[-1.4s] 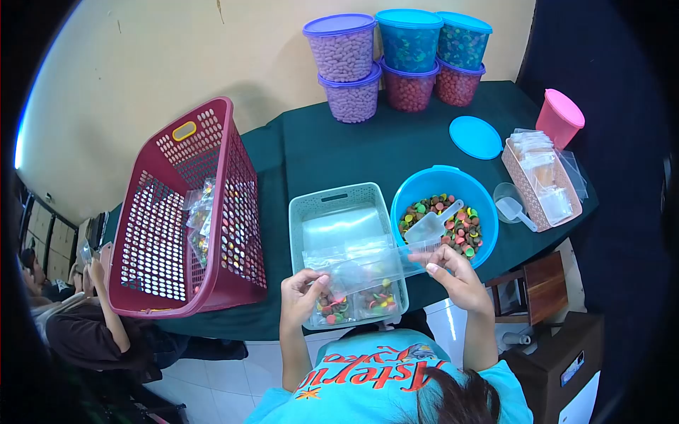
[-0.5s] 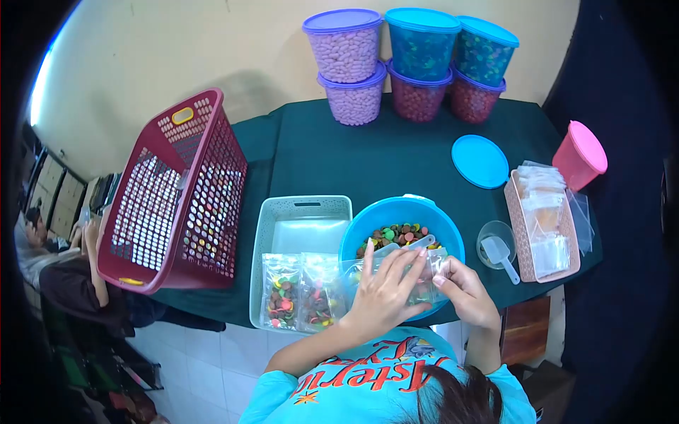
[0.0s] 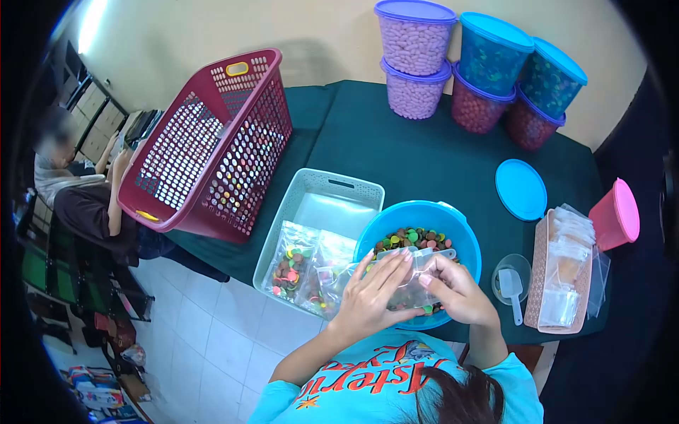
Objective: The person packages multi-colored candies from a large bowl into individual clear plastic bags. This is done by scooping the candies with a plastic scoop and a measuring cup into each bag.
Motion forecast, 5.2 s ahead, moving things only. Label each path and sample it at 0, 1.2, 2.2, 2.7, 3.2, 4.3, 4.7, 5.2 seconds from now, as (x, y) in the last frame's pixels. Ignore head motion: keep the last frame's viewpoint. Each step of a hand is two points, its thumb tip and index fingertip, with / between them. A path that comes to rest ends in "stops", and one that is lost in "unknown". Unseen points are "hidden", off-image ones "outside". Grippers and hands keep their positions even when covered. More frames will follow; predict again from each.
clear plastic zip bag: (384, 286) (357, 311) (353, 303) (344, 295) (363, 269) (415, 255) (414, 259) (410, 257)
large translucent plastic scoop: (422, 255) (398, 263) (391, 249) (409, 290) (449, 251) (429, 224) (433, 220) (462, 194)
left hand: (420, 311)/(409, 258) (367, 340)/(348, 278) (359, 333)/(348, 273) (361, 329)/(343, 266) (395, 301)/(321, 249) (431, 276)/(397, 218) (430, 279)/(400, 223) (426, 275)/(394, 220)
right hand: (422, 280)/(424, 282) (423, 270)/(418, 253) (410, 253)/(405, 240) (422, 274)/(416, 275) (466, 218)/(471, 229) (442, 208)/(450, 197) (448, 209)/(453, 200) (485, 185)/(491, 182)

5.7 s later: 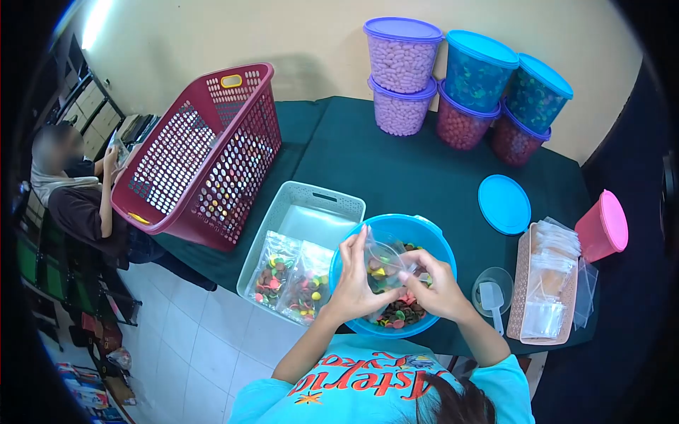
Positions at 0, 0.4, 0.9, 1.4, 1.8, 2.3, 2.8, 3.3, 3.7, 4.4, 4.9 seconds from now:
clear plastic zip bag: (384, 269) (393, 275) (389, 276) (380, 300) (371, 337) (288, 330) (203, 295) (294, 229) (306, 217) (309, 231) (295, 231)
left hand: (397, 283)/(364, 227) (369, 269)/(376, 258) (373, 264)/(379, 263) (385, 298)/(384, 294) (365, 348)/(368, 336) (266, 348)/(265, 345) (192, 293)/(187, 287) (251, 259)/(256, 235) (270, 291)/(275, 264) (278, 320)/(295, 299) (272, 309)/(288, 285)
right hand: (401, 280)/(399, 263) (419, 261)/(405, 251) (412, 264)/(401, 260) (394, 294)/(397, 289) (360, 335)/(372, 321) (298, 354)/(303, 346) (221, 290)/(219, 285) (290, 250)/(294, 244) (325, 217)/(324, 211) (324, 237)/(321, 233) (293, 287)/(305, 271)

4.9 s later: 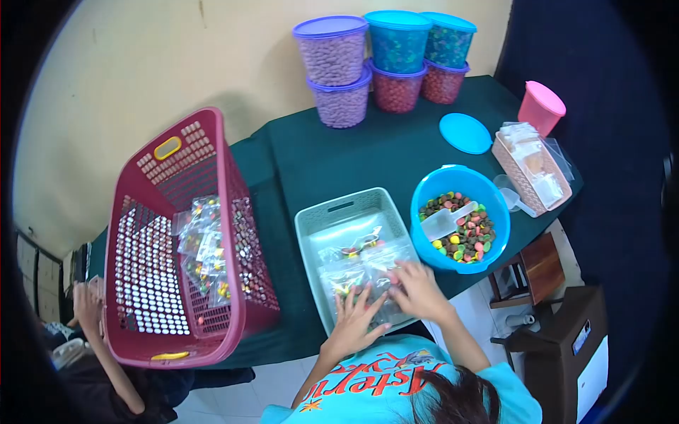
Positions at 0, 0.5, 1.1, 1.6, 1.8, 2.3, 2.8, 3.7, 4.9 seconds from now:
clear plastic zip bag: hidden hidden hidden hidden hidden (548, 185) (542, 187) (538, 304) (500, 267)
left hand: (389, 327)/(385, 295) (353, 243)/(353, 236) (543, 272)/(531, 259) (567, 216)/(564, 210) (566, 208)/(561, 200) (567, 223)/(556, 213) (571, 223)/(557, 218) (548, 337)/(528, 288) (523, 295)/(476, 256)
right hand: (393, 292)/(391, 270) (428, 314)/(429, 286) (543, 290)/(541, 277) (568, 240)/(566, 232) (571, 231)/(569, 225) (554, 196)/(552, 178) (550, 185)/(549, 176) (530, 288)/(524, 287) (501, 267)/(513, 257)

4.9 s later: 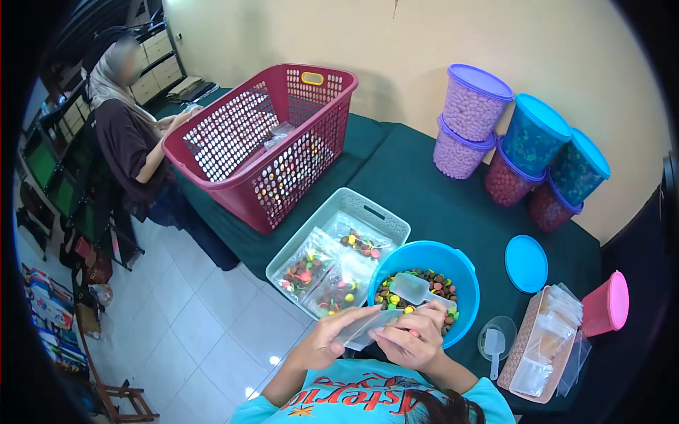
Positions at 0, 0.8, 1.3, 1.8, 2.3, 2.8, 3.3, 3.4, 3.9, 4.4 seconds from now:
large translucent plastic scoop: (414, 289) (414, 289) (414, 289) (414, 289) (414, 289) (414, 289) (412, 289) (411, 291) (404, 275) (406, 307)
clear plastic zip bag: (369, 329) (330, 276) (331, 251) (314, 263) (329, 258) (354, 284) (352, 268) (348, 272) (365, 324) (370, 328)
left hand: (336, 349)/(374, 307) (315, 286)/(347, 267) (281, 265)/(307, 227) (289, 243)/(291, 238) (307, 239)/(308, 230) (351, 306)/(374, 269) (346, 281)/(354, 247) (341, 280)/(349, 250) (353, 351)/(365, 290) (363, 348)/(368, 296)
right hand: (374, 333)/(382, 333) (331, 292)/(336, 287) (355, 283)/(369, 267) (347, 305)/(346, 308) (352, 303)/(352, 304) (359, 293)/(364, 292) (426, 299)/(436, 293) (424, 298)/(433, 291) (422, 276)/(414, 265) (425, 299)/(417, 293)

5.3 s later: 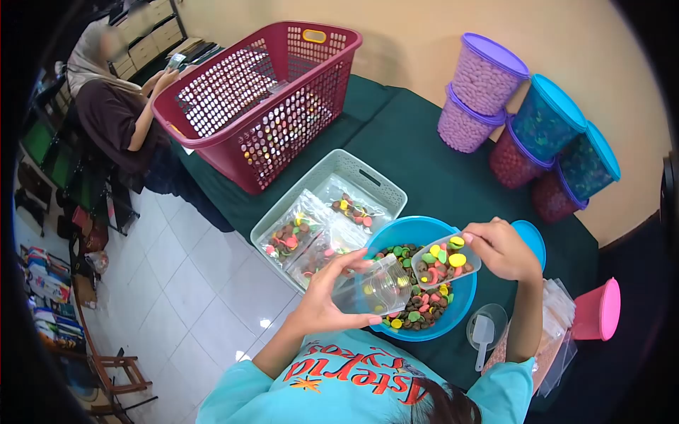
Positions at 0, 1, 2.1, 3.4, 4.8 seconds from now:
large translucent plastic scoop: (446, 261) (461, 269) (397, 289) (418, 281) (418, 279)
clear plastic zip bag: (372, 289) (377, 282) (369, 292) (397, 287) (388, 282)
left hand: (376, 324)/(364, 251) (376, 316)/(366, 245) (356, 306)/(360, 253) (401, 319)/(398, 251) (399, 311)/(385, 247)
right hand: (467, 238)/(465, 245) (483, 255)/(489, 259) (417, 274)/(409, 268) (450, 262)/(458, 262) (441, 292)/(447, 285)

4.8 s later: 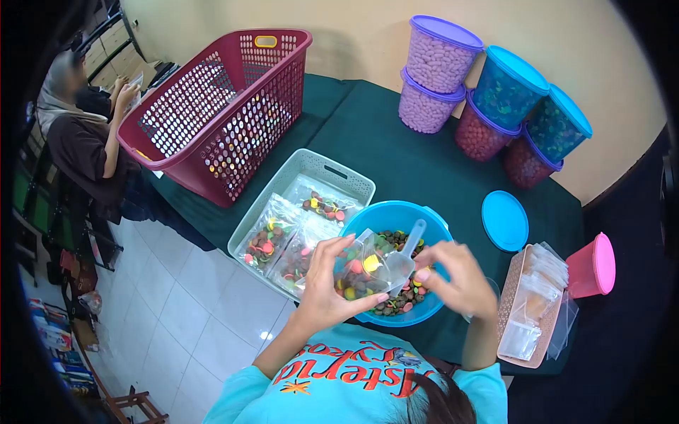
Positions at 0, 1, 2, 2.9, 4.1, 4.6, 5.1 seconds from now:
clear plastic zip bag: (362, 270) (289, 268) (244, 244) (300, 278) (273, 275) (252, 277) (259, 280)
left hand: (380, 298)/(352, 235) (276, 248)/(279, 242) (239, 239)/(241, 233) (295, 269)/(299, 264) (267, 270)/(270, 265) (236, 271)/(236, 264) (239, 272)/(239, 267)
right hand: (418, 272)/(424, 264) (323, 256)/(313, 254) (260, 242)/(258, 238) (304, 277)/(307, 269) (284, 275)/(283, 268) (277, 290)/(280, 287) (288, 294)/(293, 291)

